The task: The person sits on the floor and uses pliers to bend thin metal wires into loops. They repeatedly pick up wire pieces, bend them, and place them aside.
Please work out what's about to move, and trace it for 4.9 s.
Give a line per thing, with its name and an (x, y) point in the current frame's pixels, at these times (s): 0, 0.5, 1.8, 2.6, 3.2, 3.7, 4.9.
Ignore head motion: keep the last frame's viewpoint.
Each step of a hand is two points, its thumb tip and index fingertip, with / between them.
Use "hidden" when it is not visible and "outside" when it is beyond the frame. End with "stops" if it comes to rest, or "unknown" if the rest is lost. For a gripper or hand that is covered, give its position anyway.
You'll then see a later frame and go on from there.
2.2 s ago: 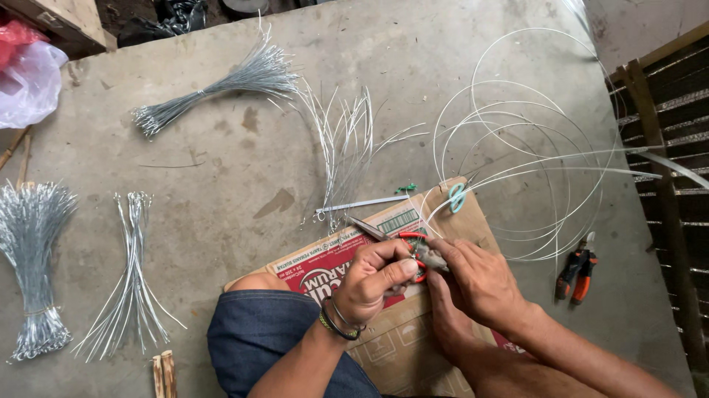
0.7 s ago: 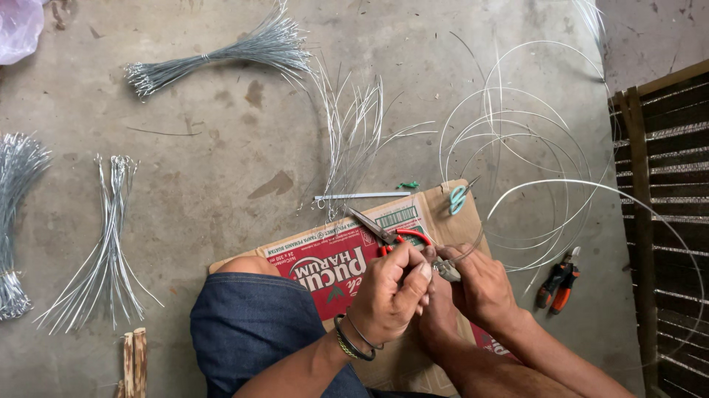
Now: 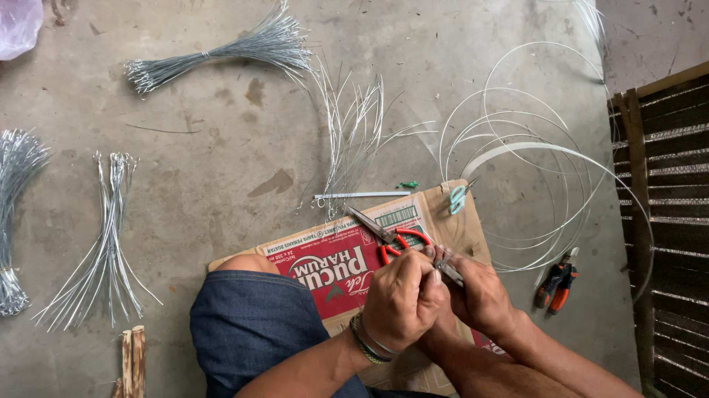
grey metal pliers: (449, 271) (441, 260) (484, 271) stops
long thin metal wire: (565, 151) (574, 142) (613, 210) (598, 303) (572, 281) (411, 247) (399, 210)
left hand: (437, 272)/(428, 269) (426, 255)/(416, 257) (418, 253)/(409, 260) (421, 244)/(414, 243) (365, 204)/(375, 214) (223, 181)/(238, 190) (393, 218)/(396, 215)
right hand: (444, 277)/(445, 253) (440, 280)/(440, 254) (443, 267)/(449, 243) (427, 259)/(412, 267) (418, 252)/(416, 254) (443, 263)/(438, 251) (421, 268)/(418, 247)

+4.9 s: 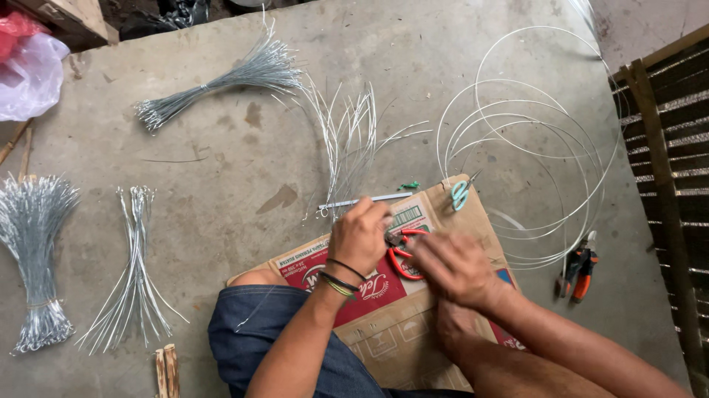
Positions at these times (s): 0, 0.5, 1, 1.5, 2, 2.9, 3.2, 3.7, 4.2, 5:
red-handled scissors: (401, 245) (400, 242) (415, 254) (430, 278) (448, 275) (446, 257) (447, 261) (450, 279) (442, 271) (435, 272)
long thin metal wire: (392, 210) (371, 206) (375, 163) (377, 181) (389, 181) (426, 237) (430, 241) (435, 248) (493, 234) (448, 243)
left hand: (387, 218)/(390, 215) (371, 211)/(376, 208) (374, 211)/(376, 209) (379, 213)/(385, 210) (394, 221)/(397, 219) (417, 238)/(423, 236) (424, 244)/(429, 239) (418, 261)/(437, 240) (396, 243)/(412, 221) (406, 250)/(420, 233)
right hand: (420, 263)/(413, 242) (417, 275)/(407, 249) (408, 284)/(409, 252) (419, 301)/(426, 268) (436, 285)/(443, 255) (433, 285)/(432, 240) (431, 280)/(433, 245) (448, 296)/(432, 250) (436, 294)/(430, 253) (447, 255)/(442, 230)

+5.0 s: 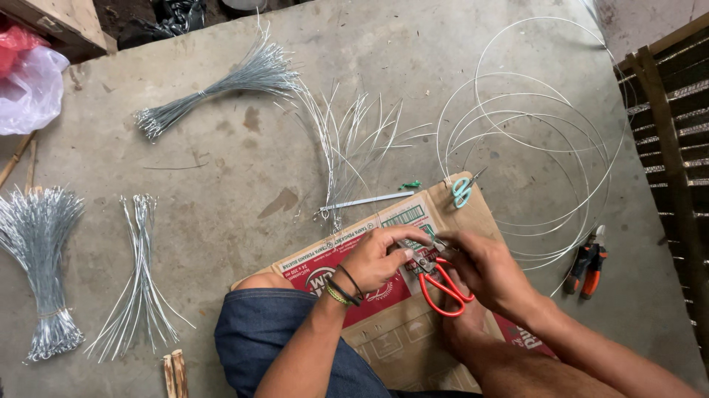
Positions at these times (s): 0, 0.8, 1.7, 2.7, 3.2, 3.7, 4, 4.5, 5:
long thin metal wire: (449, 243) (452, 254) (466, 229) (453, 241) (422, 228) (418, 224) (431, 232) (423, 248) (427, 253)
short wire piece with looped end: hidden (235, 212) (251, 237) stops
left hand: (408, 251)/(422, 234) (357, 254)/(330, 244) (425, 254)/(426, 248) (438, 253)/(439, 232) (417, 238)/(406, 232) (417, 254)/(407, 234) (419, 249)/(416, 223) (421, 252)/(414, 241) (427, 263)/(425, 245)
right hand: (448, 255)/(443, 230) (453, 258)/(440, 252) (480, 243)/(473, 238) (464, 253)/(464, 237) (425, 266)/(421, 228) (427, 233)/(428, 224) (442, 237)/(440, 232) (435, 255)/(434, 254) (439, 257)/(443, 264)

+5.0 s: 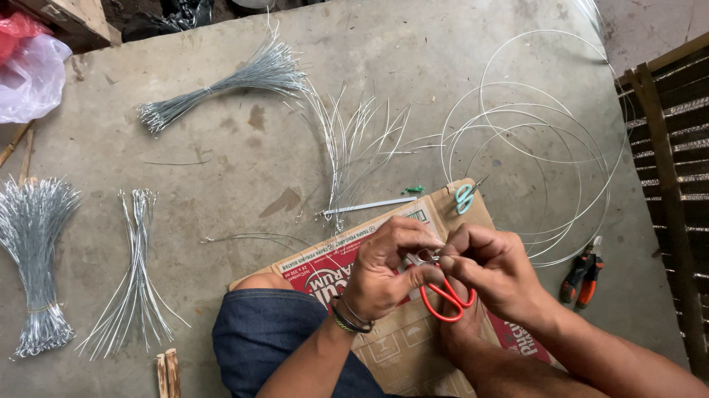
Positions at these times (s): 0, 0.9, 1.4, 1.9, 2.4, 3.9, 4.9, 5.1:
long thin metal wire: (434, 256) (428, 249) (424, 252) (427, 246) (427, 246) (428, 251) (427, 248) (422, 241)
left hand: (435, 266)/(433, 249) (421, 257)/(422, 250) (431, 263)/(423, 247) (421, 242)/(414, 248) (429, 252)/(428, 242) (419, 246)/(420, 250) (416, 246)/(417, 251) (415, 247)/(415, 245)
right hand: (445, 261)/(449, 268) (444, 254)/(446, 252) (442, 256)/(442, 261) (431, 264)/(435, 255) (443, 263)/(445, 256) (428, 267)/(438, 262) (423, 269)/(427, 256) (432, 265)/(430, 249)

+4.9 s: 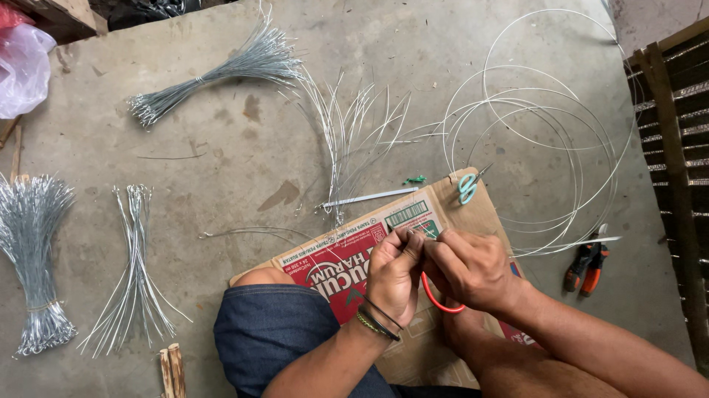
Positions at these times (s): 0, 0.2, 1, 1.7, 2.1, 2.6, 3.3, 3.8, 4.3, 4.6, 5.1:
long thin metal wire: (429, 237) (424, 229) (470, 249) (488, 214) (492, 212) (497, 212) (524, 181) (547, 175) (480, 215) (481, 219) (562, 211)
left hand: (417, 234)/(418, 239) (417, 235)/(417, 233) (419, 240)/(420, 241) (411, 228)/(413, 230) (415, 230)/(416, 232) (424, 234)/(423, 238) (439, 237)/(438, 239) (447, 245)/(445, 247) (446, 249)/(444, 244) (435, 243)/(451, 256) (443, 254)/(445, 261)
right hand: (425, 258)/(430, 246) (434, 254)/(433, 238) (462, 279)/(466, 271) (489, 272)/(481, 247) (477, 272)/(479, 256) (457, 274)/(457, 268) (453, 252)/(457, 216) (457, 249)/(460, 231) (456, 261)/(458, 244) (462, 261)/(458, 243) (457, 265)/(459, 247)

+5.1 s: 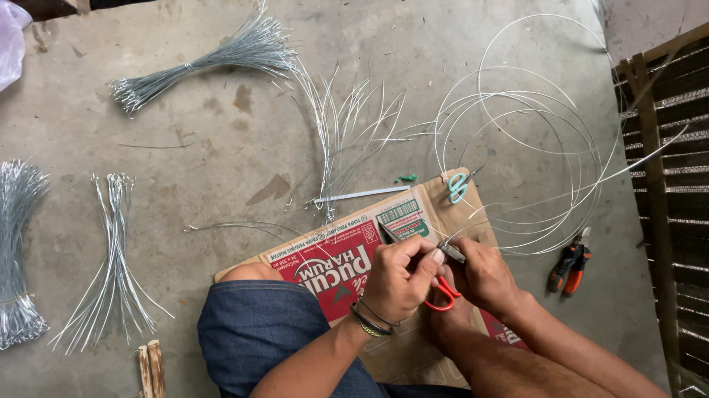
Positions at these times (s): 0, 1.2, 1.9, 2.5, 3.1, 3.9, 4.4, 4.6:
grey metal pliers: (452, 252) (456, 260) (457, 257) (453, 253) (445, 242) (430, 223) stops
long thin metal wire: (554, 212) (507, 183) (524, 168) (534, 162) (522, 190) (431, 235) (414, 231) (408, 237)
left hand: (437, 253)/(438, 260) (439, 261)/(447, 273) (440, 262)/(438, 255) (436, 249)/(434, 245) (410, 226)/(420, 231) (421, 233)/(425, 234) (385, 213)/(391, 219) (369, 210)/(374, 213)
right hand: (447, 263)/(449, 245) (444, 266)/(447, 245) (450, 265)/(449, 244) (446, 266)/(445, 244) (449, 263)/(455, 236) (434, 246)/(432, 249) (426, 246)/(423, 237) (425, 257)/(416, 232)

